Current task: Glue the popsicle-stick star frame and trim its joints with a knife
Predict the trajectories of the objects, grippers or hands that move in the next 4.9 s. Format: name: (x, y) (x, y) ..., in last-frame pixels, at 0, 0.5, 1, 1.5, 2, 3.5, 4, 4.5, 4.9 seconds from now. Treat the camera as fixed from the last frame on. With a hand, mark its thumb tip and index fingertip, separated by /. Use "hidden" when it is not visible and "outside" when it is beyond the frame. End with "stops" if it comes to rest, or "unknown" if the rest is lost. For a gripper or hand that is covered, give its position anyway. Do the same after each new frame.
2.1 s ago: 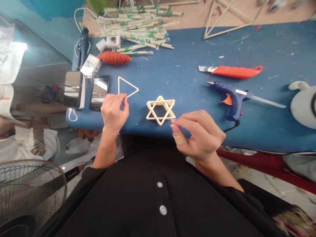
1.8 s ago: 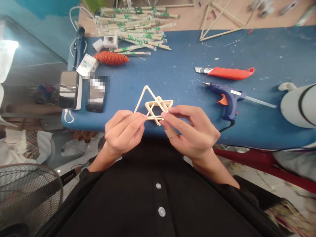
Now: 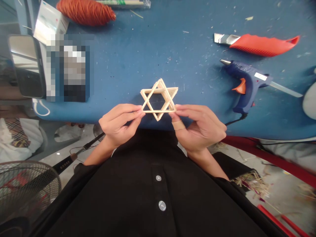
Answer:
small wooden stick triangle: (159, 101) (159, 100) (151, 102) (152, 104) (151, 104) (145, 104) (144, 100) (116, 80) (147, 104)
stacked wooden stick star frame: (159, 101) (159, 101) (159, 101) (151, 102) (151, 102) (145, 102) (144, 101) (123, 85) (146, 101)
left hand: (142, 111)/(144, 115) (143, 112)/(142, 113) (125, 102)/(126, 94) (162, 123)/(143, 93) (158, 123)/(139, 96) (157, 113)/(135, 91) (156, 116)/(123, 85) (131, 116)/(70, 55) (152, 116)/(99, 103)
right hand: (171, 110)/(174, 112) (171, 110)/(175, 112) (156, 130)/(162, 129) (165, 98)/(159, 88) (165, 95)/(154, 89) (150, 102)/(149, 106) unknown

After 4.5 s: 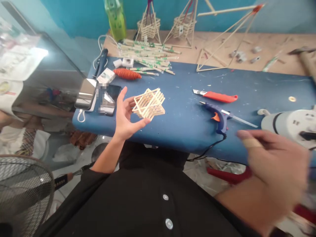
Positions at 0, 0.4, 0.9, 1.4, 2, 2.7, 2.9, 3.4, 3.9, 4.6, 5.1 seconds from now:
small wooden stick triangle: (146, 102) (161, 116) hidden hidden hidden hidden hidden hidden hidden hidden hidden
stacked wooden stick star frame: (149, 105) (161, 115) (159, 109) (163, 113) (166, 106) (183, 75) (179, 84) (176, 90) (177, 89) (176, 87) (176, 79)
left hand: (150, 123)/(127, 89) (162, 128)/(142, 108) (158, 125)/(153, 99) (161, 122)/(159, 106) (166, 118)/(164, 100) (180, 69)/(172, 75) (177, 79)/(169, 82) (177, 88)/(171, 81) (180, 84)/(169, 83) (182, 86)/(169, 80) (178, 81)/(166, 75)

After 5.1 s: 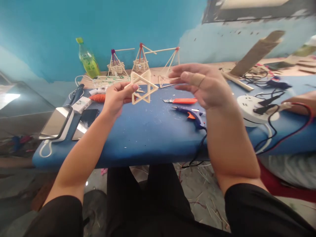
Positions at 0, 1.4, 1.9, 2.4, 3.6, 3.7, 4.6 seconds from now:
stacked wooden stick star frame: (142, 88) (138, 84) (122, 74) (113, 67) (121, 69) (127, 73) (144, 94)
red utility knife: (181, 101) (174, 100) (172, 64) (170, 68) (146, 100) (151, 101) hidden
open stick pyramid frame with red tip: (171, 65) (171, 65) (171, 71) (170, 67) (169, 79) stops
left hand: (142, 84)/(134, 88) (136, 79)/(130, 82) (118, 66)/(114, 74) (104, 57)/(106, 70) (107, 61)/(114, 72) (118, 68)/(121, 76) (144, 91)/(141, 90)
right hand: (175, 80)/(172, 79) (178, 106)/(177, 102) (159, 73)/(163, 75) (159, 75)/(158, 76) (140, 103)/(146, 105) (145, 105)/(152, 106) unknown

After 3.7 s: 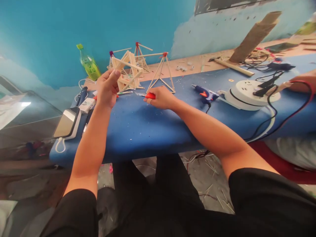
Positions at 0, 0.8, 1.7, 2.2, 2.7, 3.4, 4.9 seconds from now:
stacked wooden stick star frame: (126, 71) (143, 89) (143, 98) (139, 96) (137, 89) (139, 88) (145, 98)
red utility knife: (151, 96) hidden (159, 86) (161, 83) (157, 94) (158, 93) (170, 85)
left hand: (118, 67)/(121, 74) (143, 85)/(141, 86) (144, 87)/(146, 89) (142, 88)/(142, 90) (144, 87)/(136, 81) (150, 92)/(140, 82) (148, 90)/(150, 90)

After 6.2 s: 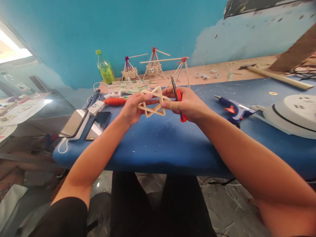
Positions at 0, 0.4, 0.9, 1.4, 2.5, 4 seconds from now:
stacked wooden stick star frame: (154, 103) (152, 105) (148, 100) (148, 97) (148, 96) (151, 105)
red utility knife: (178, 98) (178, 98) (171, 101) (167, 107) (168, 105) (186, 88)
left hand: (155, 94)/(157, 96) (163, 101)/(155, 98) (160, 103)/(146, 95) (153, 104)/(148, 91) (156, 103)/(151, 90) (161, 107)/(148, 98)
right hand: (157, 107)/(160, 98) (156, 109)/(162, 94) (162, 103)/(172, 106) (157, 108)/(168, 110) (158, 106)/(171, 110) (174, 90)/(181, 96)

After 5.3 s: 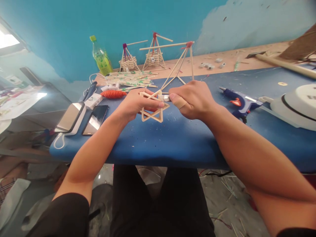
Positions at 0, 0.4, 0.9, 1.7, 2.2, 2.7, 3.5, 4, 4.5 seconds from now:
stacked wooden stick star frame: (153, 106) (154, 110) (154, 112) (154, 108) (149, 91) (147, 88) stops
red utility knife: (170, 98) (171, 101) (173, 101) (179, 91) (184, 80) (169, 98) (169, 97) (170, 96) (171, 95)
left hand: (166, 107)/(155, 100) (165, 115)/(156, 102) (164, 116)/(155, 103) (167, 110)/(156, 101) (162, 97)/(147, 89) (152, 95)/(148, 82) (151, 93)/(146, 84) (153, 93)/(146, 84) (153, 95)/(146, 85)
right hand: (168, 97)/(178, 102) (169, 95)/(180, 103) (171, 93)/(176, 104) (156, 99)/(161, 95) (169, 82)/(178, 88) (157, 99)/(169, 103) (158, 96)/(167, 102) (159, 95)/(168, 100) (161, 94)/(168, 99)

